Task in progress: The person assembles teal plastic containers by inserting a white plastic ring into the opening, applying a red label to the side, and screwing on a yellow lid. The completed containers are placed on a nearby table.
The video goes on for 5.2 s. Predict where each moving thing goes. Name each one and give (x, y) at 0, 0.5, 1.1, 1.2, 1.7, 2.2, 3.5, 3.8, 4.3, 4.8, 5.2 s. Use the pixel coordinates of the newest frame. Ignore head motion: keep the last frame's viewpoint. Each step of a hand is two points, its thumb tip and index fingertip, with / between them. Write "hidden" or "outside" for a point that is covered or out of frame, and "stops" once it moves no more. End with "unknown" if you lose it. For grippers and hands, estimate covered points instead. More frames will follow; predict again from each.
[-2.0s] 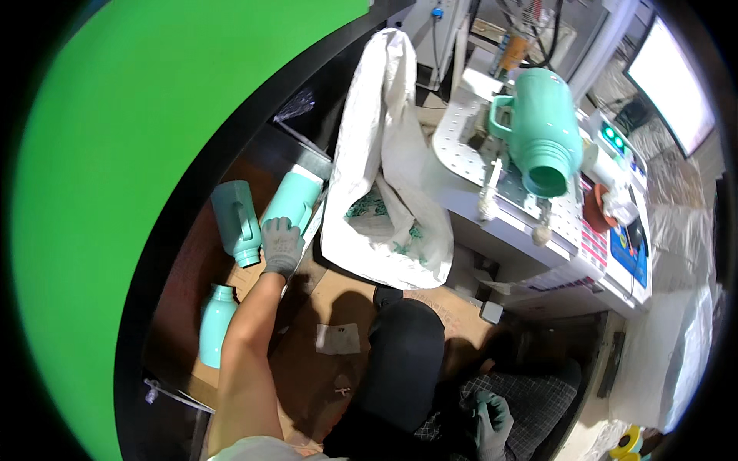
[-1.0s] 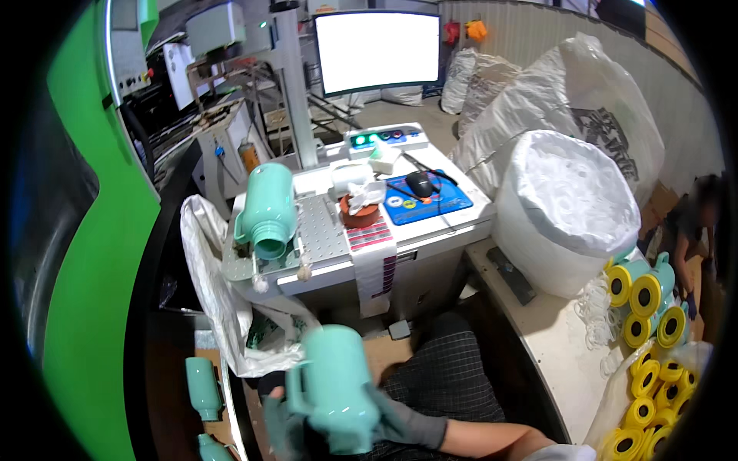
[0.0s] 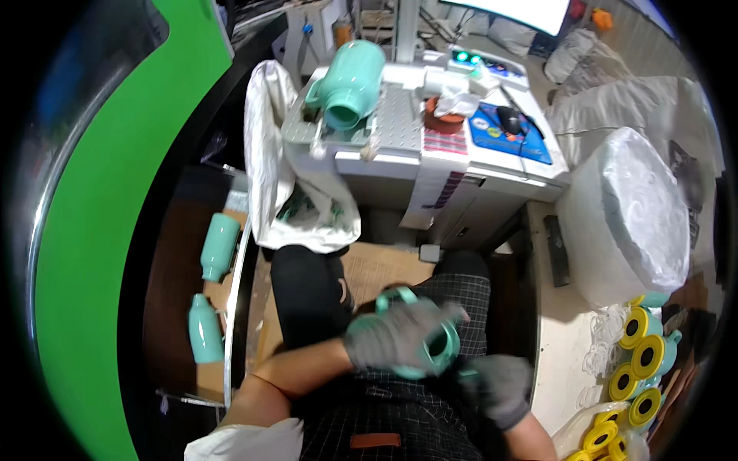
teal plastic jug: (404, 334) (387, 336) (448, 338) (449, 339) (459, 351) (454, 359) (444, 336) (426, 337) (429, 348) (480, 337) (507, 322)
white plastic ring: hidden hidden hidden hidden (559, 302) (434, 296) hidden (412, 325) (436, 345) hidden hidden
strip of red labels: (438, 175) (438, 175) (438, 175) (438, 175) (438, 175) (438, 175) (438, 175) (438, 175) (438, 175) (438, 175) (440, 190)
teal plastic scrap piece: (468, 376) (446, 255) hidden hidden hidden hidden hidden hidden hidden hidden hidden
left hand: (438, 367)/(460, 320) (409, 383)/(424, 338) (418, 335)/(432, 294) (420, 333)/(430, 294) (427, 326)/(433, 271) (430, 333)/(437, 309) (406, 319)/(423, 298) (400, 322)/(403, 312) (436, 323)/(447, 307) (426, 225)/(417, 204) (432, 250)/(426, 231)
right hand: (475, 375)/(476, 363) (418, 258)/(438, 224) (571, 345)/(576, 342) (579, 332)/(589, 328) (565, 300)/(551, 300) (442, 297)/(441, 275) (395, 341)/(405, 334) (393, 352)/(405, 339) (411, 365)/(437, 360) (533, 379)/(520, 362) (507, 385)/(542, 363)

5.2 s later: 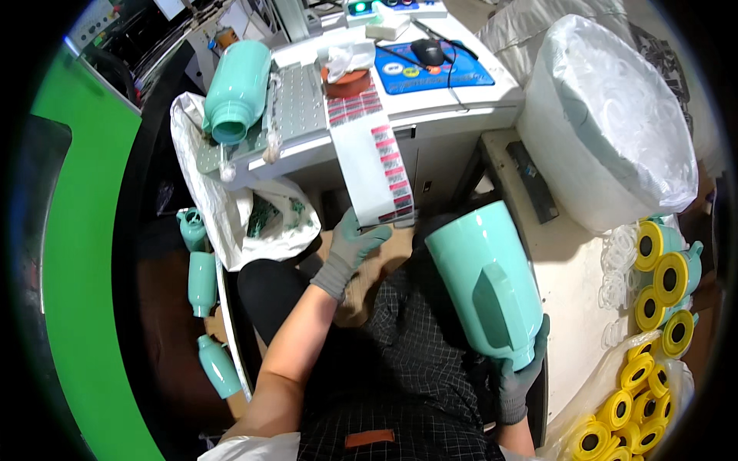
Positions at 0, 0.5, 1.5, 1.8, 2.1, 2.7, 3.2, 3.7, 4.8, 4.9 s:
teal plastic jug: (489, 285) (484, 282) (472, 287) (463, 234) (425, 125) (230, 81) (233, 90) stops
teal plastic jug: (238, 91) (238, 91) (238, 91) (232, 88) (216, 149) (306, 344) (332, 338) (360, 337) (373, 314) (373, 315)
yellow lid: (640, 369) (640, 369) (640, 369) (640, 369) (640, 369) (640, 369) (640, 369) (641, 364) (461, 306) (459, 305)
red barcode label: hidden (374, 211) (448, 252) (457, 184) (397, 73) hidden hidden hidden (407, 304) (404, 305)
left hand: (384, 225)/(375, 205) (376, 221)/(366, 209) (361, 263)/(341, 248) (234, 151)/(226, 120) (237, 201)/(198, 169) (327, 352)/(296, 302) (291, 333)/(280, 279) (331, 325)/(320, 270) (286, 305)/(301, 296) (283, 304)/(300, 296)
right hand: (505, 357)/(548, 316) (483, 355)/(534, 322) (471, 361)/(524, 320) (506, 317)/(537, 264) (473, 203)/(517, 150) (245, 137)/(227, 100) (379, 249)/(391, 209) (626, 360)/(643, 366) (461, 332)/(470, 301) (462, 331)/(471, 300)

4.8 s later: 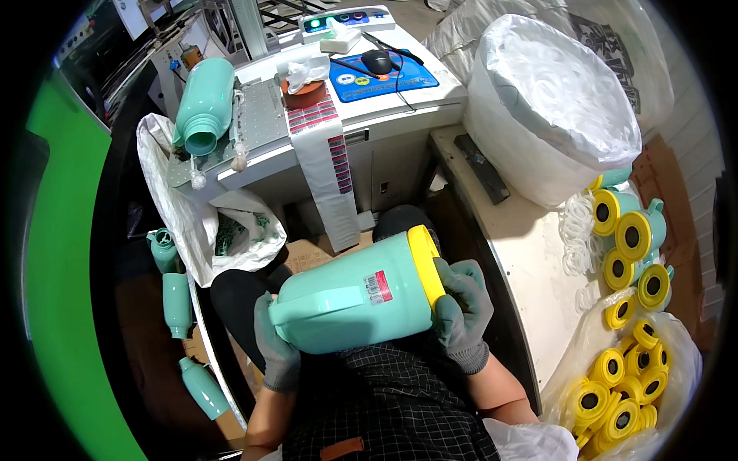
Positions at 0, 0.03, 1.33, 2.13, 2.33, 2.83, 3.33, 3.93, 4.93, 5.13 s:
teal plastic jug: (348, 300) (348, 300) (444, 287) (630, 172) hidden hidden hidden hidden hidden hidden
teal plastic jug: (204, 388) (204, 388) (204, 388) (204, 388) (204, 388) (202, 382) (247, 337) (320, 346) (294, 344) (266, 337)
yellow lid: (428, 271) (426, 270) (543, 281) (603, 181) hidden hidden hidden hidden hidden hidden
red barcode label: (378, 287) (376, 287) (444, 300) hidden hidden hidden hidden hidden hidden hidden
teal plastic scrap piece: hidden hidden hidden hidden hidden hidden hidden hidden (369, 334) (335, 334)
left hand: (263, 306)/(277, 296) (261, 305)/(276, 296) (295, 272)/(309, 253) (340, 304)/(335, 284) (262, 294)/(241, 284) (203, 393)/(219, 392) (272, 359)/(251, 331) (403, 344)/(401, 279) (384, 350)/(350, 279) (369, 352)/(323, 283)
right hand: (432, 302)/(436, 271) (433, 301)/(437, 271) (502, 315)/(502, 270) (598, 171)/(602, 161) (586, 213)/(586, 199) (425, 254)/(417, 240) (329, 237)/(300, 227) (403, 338)/(393, 319) (447, 264)/(449, 253) (345, 340)/(343, 325)

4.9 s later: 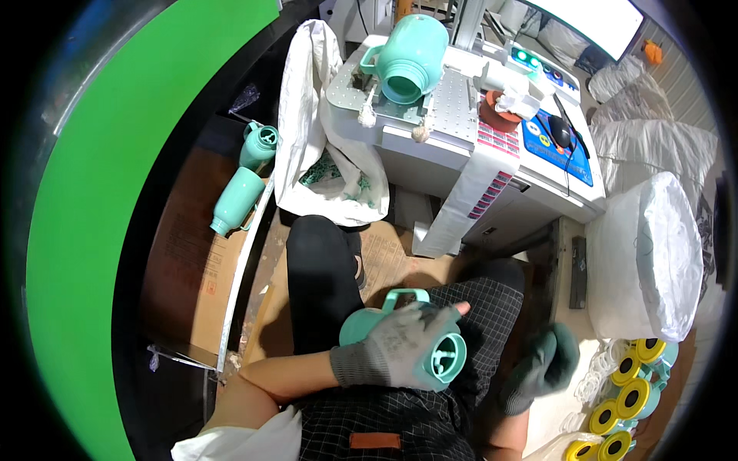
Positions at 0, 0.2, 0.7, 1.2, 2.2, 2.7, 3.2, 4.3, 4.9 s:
teal plastic jug: (398, 340) (391, 328) (400, 336) (403, 324) (431, 333) (435, 342) (442, 345) (424, 340) (441, 360)
white plastic ring: hidden hidden hidden hidden hidden (585, 417) (585, 417) (569, 414) (479, 350)
teal plastic scrap piece: (444, 357) (429, 346) (458, 359) (484, 369) hidden hidden hidden hidden hidden
left hand: (441, 376)/(462, 304) (433, 373)/(440, 294) (449, 384)/(481, 317) (442, 364)/(452, 296) (419, 349)/(440, 297) (434, 353)/(446, 301) (441, 352)/(460, 307) (431, 340)/(449, 294) (427, 370)/(479, 337)
right hand: (547, 339)/(549, 330) (436, 356)/(440, 342) (455, 380)/(461, 356) (474, 374)/(484, 362) (540, 338)/(538, 335) (601, 336)/(612, 337) (576, 345)/(589, 338) (572, 409)/(572, 411) (498, 337)/(489, 311)

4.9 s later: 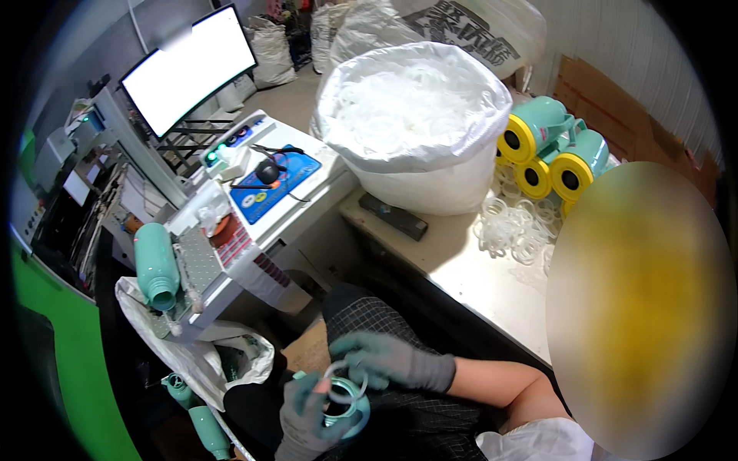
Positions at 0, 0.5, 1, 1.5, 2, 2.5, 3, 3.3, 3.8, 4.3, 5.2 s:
teal plastic jug: (341, 409) (323, 407) (321, 405) (311, 392) (328, 414) (341, 396) (341, 396) (341, 396) (341, 396) (341, 396) (337, 389)
left hand: (356, 417)/(326, 380) (350, 420)/(331, 408) (334, 431)/(319, 411) (306, 382)/(313, 364) (329, 371)/(330, 357) (273, 288)/(266, 284) (271, 310)/(267, 305) (264, 280)/(246, 269) (262, 273)/(253, 270) (263, 271)/(256, 270) (353, 395)/(343, 387)
right hand: (349, 358)/(334, 348) (342, 417)/(317, 402) (333, 430)/(333, 411) (320, 405)/(322, 392) (336, 401)/(340, 393) (312, 282)/(312, 271) (271, 268)/(271, 269) (277, 276)/(271, 270) (276, 277)/(270, 272) (276, 277)/(270, 268) (410, 385)/(405, 362)

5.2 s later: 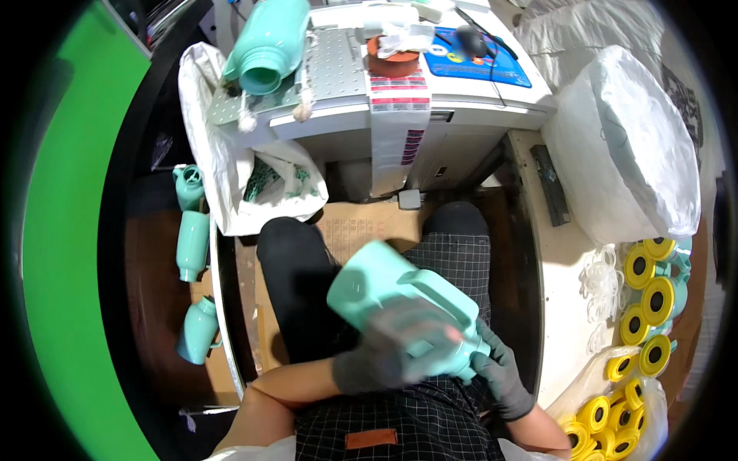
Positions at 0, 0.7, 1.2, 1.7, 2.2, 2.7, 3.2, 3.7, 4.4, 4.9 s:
teal plastic jug: (270, 44) (270, 44) (270, 44) (238, 232) (327, 322) (337, 324) (349, 302) (354, 271) (399, 282) (411, 304)
teal plastic jug: (406, 309) (374, 304) (431, 248) (409, 54) (290, 22) (285, 35) stops
yellow lid: (622, 365) (622, 365) (622, 365) (622, 365) (622, 365) (622, 365) (620, 364) (606, 352) (542, 298) (521, 323)
red barcode label: hidden (335, 290) (436, 191) (360, 17) hidden hidden hidden (376, 296) (411, 266) (435, 284)
left hand: (448, 342)/(450, 330) (328, 292)/(319, 291) (278, 139)/(253, 96) (281, 280)/(201, 251) (338, 305)/(321, 254) (303, 312)/(309, 236) (326, 264)/(338, 222) (287, 223)/(311, 212) (315, 261)/(340, 247) (333, 280)/(333, 264)
right hand: (472, 354)/(470, 322) (415, 372)/(438, 325) (499, 305)/(491, 259) (433, 132)/(470, 71) (278, 72)/(262, 43) (387, 215)/(402, 175) (608, 368)/(621, 363) (597, 345)/(611, 348) (514, 327)/(546, 285) (503, 362)/(519, 319)

